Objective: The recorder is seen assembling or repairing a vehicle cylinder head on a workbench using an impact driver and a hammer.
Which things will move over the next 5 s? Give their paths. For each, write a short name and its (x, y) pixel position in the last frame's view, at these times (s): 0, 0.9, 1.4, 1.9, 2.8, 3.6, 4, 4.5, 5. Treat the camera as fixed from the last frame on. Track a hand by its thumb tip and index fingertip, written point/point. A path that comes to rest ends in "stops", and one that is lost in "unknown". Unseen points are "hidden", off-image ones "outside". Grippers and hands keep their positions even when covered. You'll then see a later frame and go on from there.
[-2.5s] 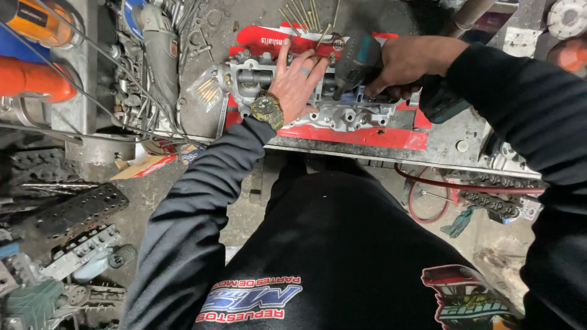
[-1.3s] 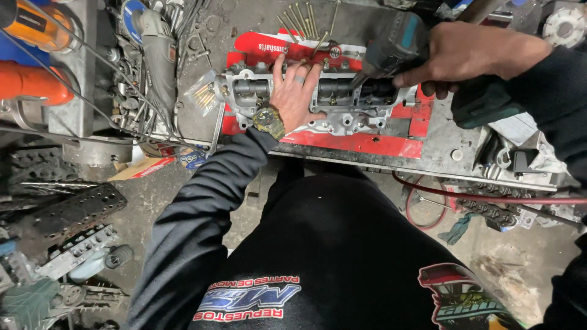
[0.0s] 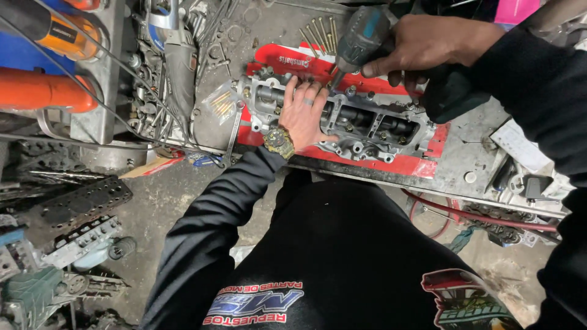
teal and black cordless impact driver: (378, 41) (406, 46) (401, 47) (425, 50) (396, 26) (348, 31) outside (304, 58) (295, 63)
left hand: (336, 137)/(325, 88) (337, 137)/(327, 87) (337, 136)/(327, 87) (338, 135)/(328, 87) (341, 138)/(329, 93) (345, 135)/(333, 88) (348, 135)/(335, 87) (342, 135)/(335, 108) (276, 47)/(286, 37)
right hand: (369, 73)/(406, 82) (413, 80)/(429, 84) (402, 81)/(433, 93) (447, 97)/(418, 98) (409, 55)/(398, 61) (351, 67)/(382, 71) (346, 30)/(363, 38) (313, 89)/(329, 90) (306, 95)/(329, 95)

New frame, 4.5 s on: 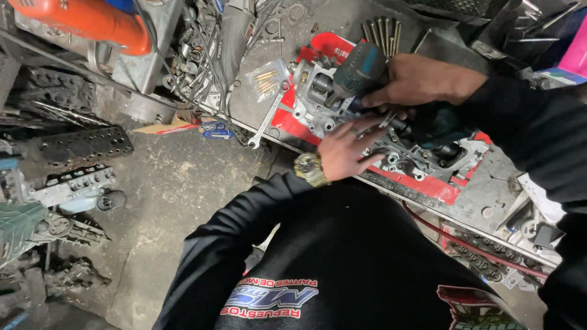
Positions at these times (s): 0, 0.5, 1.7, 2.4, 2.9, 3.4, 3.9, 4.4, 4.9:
teal and black cordless impact driver: (371, 73) (363, 76) (362, 76) (404, 90) (404, 92) (405, 92) (416, 97) (443, 121) (439, 121)
left hand: (385, 155)/(385, 127) (354, 57)/(365, 50) (355, 59)/(370, 44) (402, 72)/(410, 63) (402, 74)/(413, 73) (403, 75)/(414, 71) (415, 75)/(416, 78) (443, 101)/(445, 99) (439, 102)/(447, 102)
right hand: (371, 105)/(385, 109) (361, 108)/(383, 114) (364, 110)/(382, 110) (399, 125)/(432, 133) (402, 131)/(414, 130) (400, 129)/(411, 125) (409, 132)/(438, 139) (442, 155)/(457, 159) (435, 154)/(450, 154)

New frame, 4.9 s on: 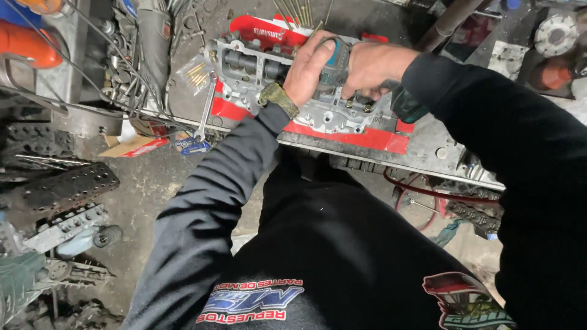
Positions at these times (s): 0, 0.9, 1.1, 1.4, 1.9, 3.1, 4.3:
teal and black cordless impact driver: (339, 66) (358, 59) (359, 57) (354, 55) (351, 57) (359, 51) (359, 60)
left hand: (328, 47)/(339, 44) (347, 40)/(357, 36) (347, 35)/(354, 34) (341, 34)/(353, 35) (340, 37)/(350, 35) (345, 25)/(357, 27) (343, 39)/(347, 42)
right hand: (351, 99)/(363, 94) (366, 95)/(378, 91) (366, 93)/(383, 87) (365, 89)/(382, 87) (363, 93)/(373, 87) (364, 88)/(387, 82) (361, 92)/(388, 85)

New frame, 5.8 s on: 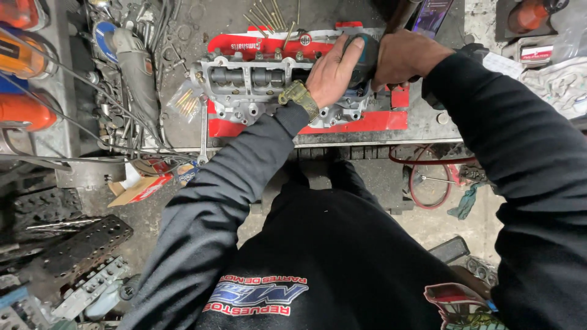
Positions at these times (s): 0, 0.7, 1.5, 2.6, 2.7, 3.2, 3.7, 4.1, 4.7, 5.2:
teal and black cordless impact driver: (369, 60) (375, 66) (380, 66) (415, 45) (418, 43) (414, 41) (409, 29) (286, 27) (278, 42) (270, 36)
left hand: (357, 44)/(343, 38) (364, 52)/(352, 47) (370, 51)/(369, 47) (406, 45)/(404, 38) (410, 45)/(403, 35) (407, 36)/(407, 35) (397, 21)/(393, 9) (246, 4)/outside (230, 26)/(250, 16) (216, 24)/(246, 25)
right hand: (380, 91)/(398, 88) (384, 99)/(400, 98) (390, 98)/(406, 95) (429, 79)/(455, 69) (432, 74)/(463, 62) (423, 74)/(452, 62) (418, 54)/(430, 49) outside/(283, 29) (236, 11)/(260, 42) (222, 4)/(262, 49)

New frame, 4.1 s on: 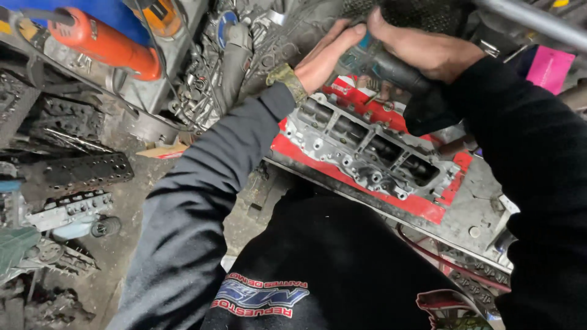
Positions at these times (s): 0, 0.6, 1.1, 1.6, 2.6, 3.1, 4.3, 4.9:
teal and black cordless impact driver: (376, 62) (357, 72) (353, 64) (337, 62) (321, 70) (329, 69) (390, 72) (390, 73)
left hand: (356, 31)/(364, 29) (328, 43)/(343, 42) (318, 37)/(332, 48) (297, 37)/(315, 38) (285, 48)/(303, 46) (289, 45)/(307, 44) (375, 60)/(386, 60) (378, 57)/(389, 72)
right hand: (378, 13)/(372, 63) (340, 34)/(340, 66) (330, 24)/(341, 72) (309, 23)/(333, 70) (295, 34)/(309, 77) (305, 64)/(308, 63) (397, 101)/(413, 101) (400, 104)/(415, 102)

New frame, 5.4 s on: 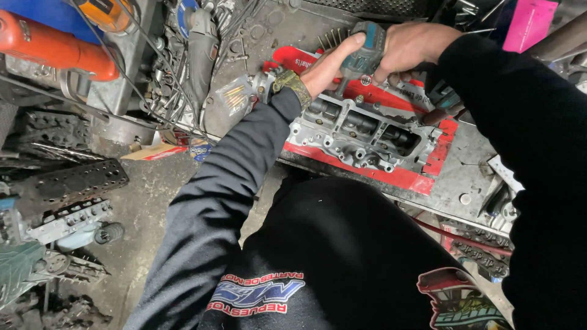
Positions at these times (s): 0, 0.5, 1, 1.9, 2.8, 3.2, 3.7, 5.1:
teal and black cordless impact driver: (371, 52) (374, 52) (390, 50) (393, 64) (405, 69) (407, 68) (372, 46) (331, 43)
left hand: (356, 38)/(369, 45) (358, 41)/(368, 51) (375, 38)/(390, 38) (378, 51)/(391, 64) (392, 57)/(399, 66) (394, 57)/(399, 59) (361, 28)/(373, 43) (315, 27)/(328, 36)
right hand: (379, 84)/(392, 81) (385, 84)/(398, 81) (400, 82)/(423, 81) (404, 94)/(420, 94) (416, 104)/(428, 103) (421, 103)/(433, 106) (381, 81)/(390, 76) (342, 76)/(355, 73)

